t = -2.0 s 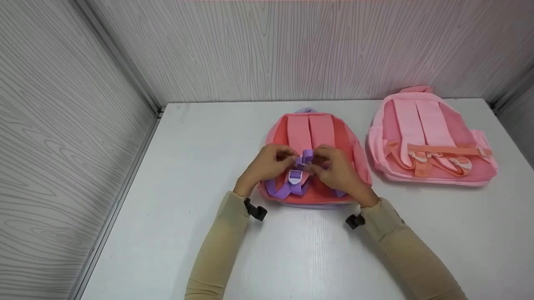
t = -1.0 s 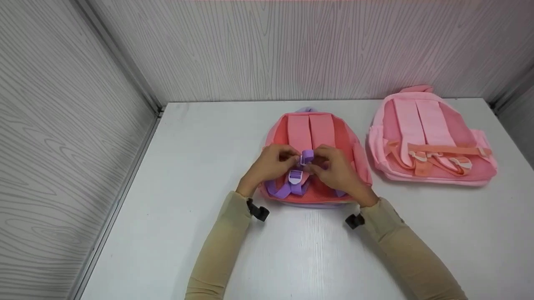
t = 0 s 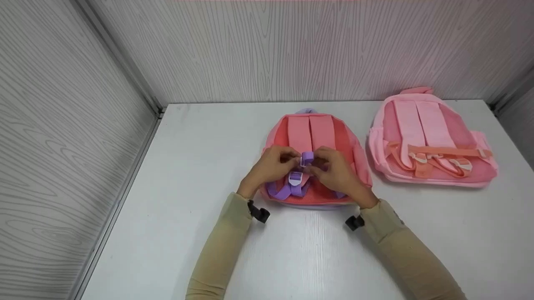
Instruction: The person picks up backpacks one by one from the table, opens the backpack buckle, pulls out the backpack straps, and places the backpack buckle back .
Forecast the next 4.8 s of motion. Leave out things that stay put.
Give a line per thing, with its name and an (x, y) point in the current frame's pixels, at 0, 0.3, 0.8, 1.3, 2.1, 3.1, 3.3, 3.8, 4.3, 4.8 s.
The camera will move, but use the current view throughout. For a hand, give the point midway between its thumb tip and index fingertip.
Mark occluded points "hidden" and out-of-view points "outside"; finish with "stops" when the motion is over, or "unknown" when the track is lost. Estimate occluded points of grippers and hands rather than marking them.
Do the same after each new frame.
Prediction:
right hand: (302, 160) (302, 159) (302, 160) (302, 160) (302, 159) (292, 152) (290, 152) (291, 153) (295, 151) (298, 149)

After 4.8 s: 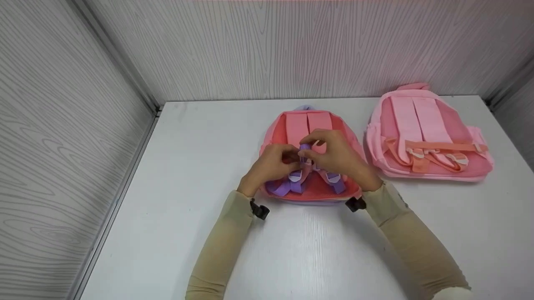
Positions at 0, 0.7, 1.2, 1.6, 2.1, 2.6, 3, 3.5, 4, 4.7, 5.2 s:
purple backpack strap with white buckle: (305, 152) (305, 150) (316, 151) (319, 153) (327, 151) (330, 153) (331, 155) (330, 158) (331, 159) stops
right hand: (296, 145) (307, 144) (315, 145) (321, 145) (333, 142) (344, 144) (349, 147) (355, 151) stops

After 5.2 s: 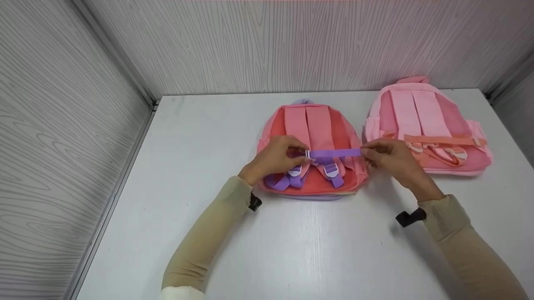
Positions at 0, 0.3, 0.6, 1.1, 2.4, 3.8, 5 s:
purple backpack strap with white buckle: (333, 153) (334, 154) (335, 153) (335, 154) (338, 154) (341, 154) (345, 154)
left hand: (306, 153) (308, 153) (309, 153) (313, 153) (321, 152) (332, 154) (342, 153)

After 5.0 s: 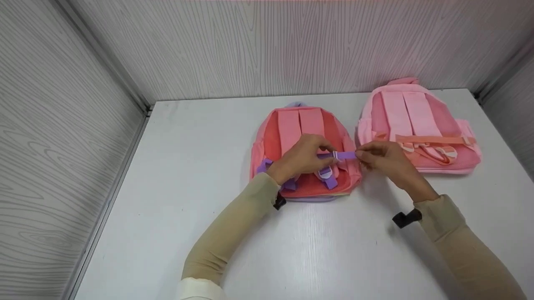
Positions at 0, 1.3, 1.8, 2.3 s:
left hand: (335, 154) (348, 153) stops

